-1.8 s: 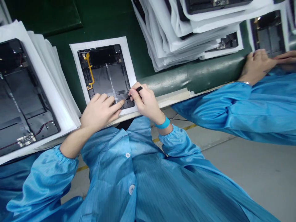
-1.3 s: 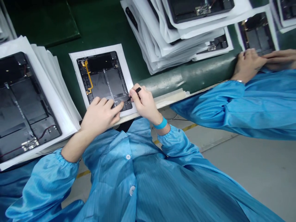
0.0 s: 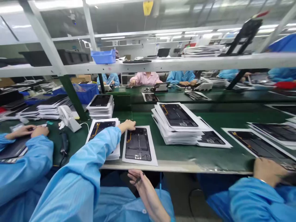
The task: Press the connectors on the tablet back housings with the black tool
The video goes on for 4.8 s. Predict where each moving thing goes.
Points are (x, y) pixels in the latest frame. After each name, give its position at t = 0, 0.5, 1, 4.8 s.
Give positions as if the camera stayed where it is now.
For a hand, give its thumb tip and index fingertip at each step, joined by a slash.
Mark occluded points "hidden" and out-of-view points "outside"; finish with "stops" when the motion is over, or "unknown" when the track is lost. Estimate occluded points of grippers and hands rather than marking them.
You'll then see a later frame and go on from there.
black pry tool: (140, 177) (146, 179) (152, 167) hidden
tablet back housing on white sheet: (138, 144) (140, 150) (123, 124) (104, 138)
stack of tablet housings with white sheets: (101, 106) (101, 106) (101, 106) (126, 93)
left hand: (136, 131)/(134, 127) (135, 135)/(134, 132) (110, 107)/(113, 110) (107, 92)/(112, 95)
right hand: (141, 171)/(132, 172) (149, 169)/(141, 167) (153, 160)/(151, 172) (133, 95)/(128, 101)

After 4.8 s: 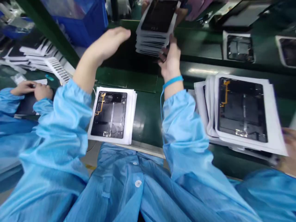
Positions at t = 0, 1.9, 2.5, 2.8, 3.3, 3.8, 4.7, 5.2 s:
black pry tool: hidden hidden (235, 164) (270, 165) (193, 164) (156, 153) (169, 138) (170, 139)
tablet back housing on white sheet: (242, 109) (242, 109) (245, 105) (247, 114) (184, 116) (154, 122) (152, 119) (152, 118)
stack of tablet housings with white sheets: (156, 28) outside outside outside hidden hidden hidden hidden
left hand: (117, 32)/(129, 39) (119, 97)/(130, 70) (225, 70)/(226, 71) (210, 74)/(212, 78) (169, 89)/(168, 94) (153, 104)/(155, 95) (146, 142)/(148, 138) (150, 142)/(151, 141)
right hand: (173, 38)/(157, 54) (156, 127)/(146, 122) (240, 160)/(211, 152) (280, 158)/(245, 159) (186, 155)/(187, 166) (155, 148)/(147, 155) (165, 136)/(162, 140) (165, 136)/(163, 140)

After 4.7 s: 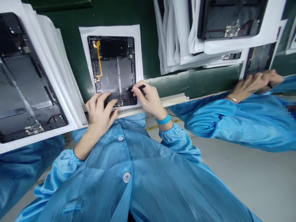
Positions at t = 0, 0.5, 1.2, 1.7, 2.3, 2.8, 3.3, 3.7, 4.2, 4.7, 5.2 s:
black pry tool: (140, 88) (142, 87) (138, 85) (140, 87) (143, 93) (145, 95) (138, 99) (138, 98) (139, 97) (140, 95) (144, 92)
left hand: (116, 108)/(116, 101) (121, 105)/(123, 102) (121, 105)/(122, 97) (121, 104)/(124, 103) (120, 106)/(124, 103) (118, 105)/(123, 102) (119, 105)/(122, 104) (122, 104)/(119, 103) (121, 104)/(119, 103) (120, 108)/(121, 103) (123, 108)/(124, 101)
right hand: (134, 87)/(133, 94) (134, 88)/(134, 94) (128, 88)/(131, 93) (131, 90)/(133, 94) (136, 93)/(135, 96) (138, 93)/(136, 99) (132, 98)/(128, 102) (131, 99)/(128, 102) (132, 98)/(128, 101) (135, 93)/(130, 98) (139, 90)/(132, 96)

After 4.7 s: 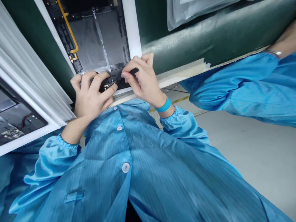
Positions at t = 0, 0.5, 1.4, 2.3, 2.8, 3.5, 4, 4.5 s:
black pry tool: (133, 72) (139, 67) (144, 65) (166, 67) (166, 65) hidden outside outside
tablet back housing on white sheet: (92, 34) (93, 34) (92, 32) (98, 43) (97, 56) hidden outside outside
left hand: (113, 94)/(113, 88) (116, 94)/(116, 84) (125, 93)/(123, 79) (70, 74)/(73, 71) (82, 79)/(76, 76) unknown
right hand: (123, 71)/(122, 79) (129, 65)/(125, 75) (136, 63)/(129, 74) (186, 26)/(157, 68) (164, 36)/(147, 64) unknown

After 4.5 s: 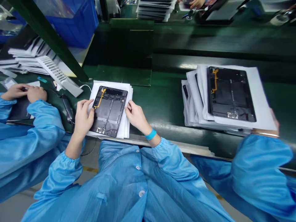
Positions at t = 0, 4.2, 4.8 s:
black pry tool: (129, 106) (222, 144) outside
tablet back housing on white sheet: (109, 111) (118, 14) (118, 14)
tablet back housing on white sheet: (230, 94) (221, 86) (212, 88)
left hand: (93, 109)/(94, 100) (222, 57)/(214, 54) (226, 57)/(218, 57)
right hand: (125, 108)/(129, 109) (216, 137)/(200, 135) outside/(280, 136)

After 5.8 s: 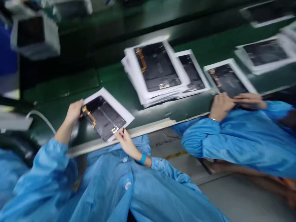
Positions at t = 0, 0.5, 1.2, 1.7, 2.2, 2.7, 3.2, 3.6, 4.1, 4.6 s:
black pry tool: (123, 132) (128, 125) (129, 117) (125, 120) (124, 121) (125, 118) (126, 120) (124, 123) stops
tablet back housing on white sheet: (104, 117) (101, 116) (101, 114) (101, 114) (100, 112) (101, 112) (101, 113) (103, 113) stops
left hand: (86, 95)/(86, 103) (95, 135)/(95, 134) (103, 139)/(98, 127) (114, 136)/(116, 131) stops
right hand: (113, 132)/(121, 136) (125, 128)/(130, 132) (126, 114)/(127, 121) (120, 121)/(122, 124) (119, 121)/(120, 125) (120, 119)/(121, 121) (121, 119)/(122, 123) (118, 124)/(119, 127) stops

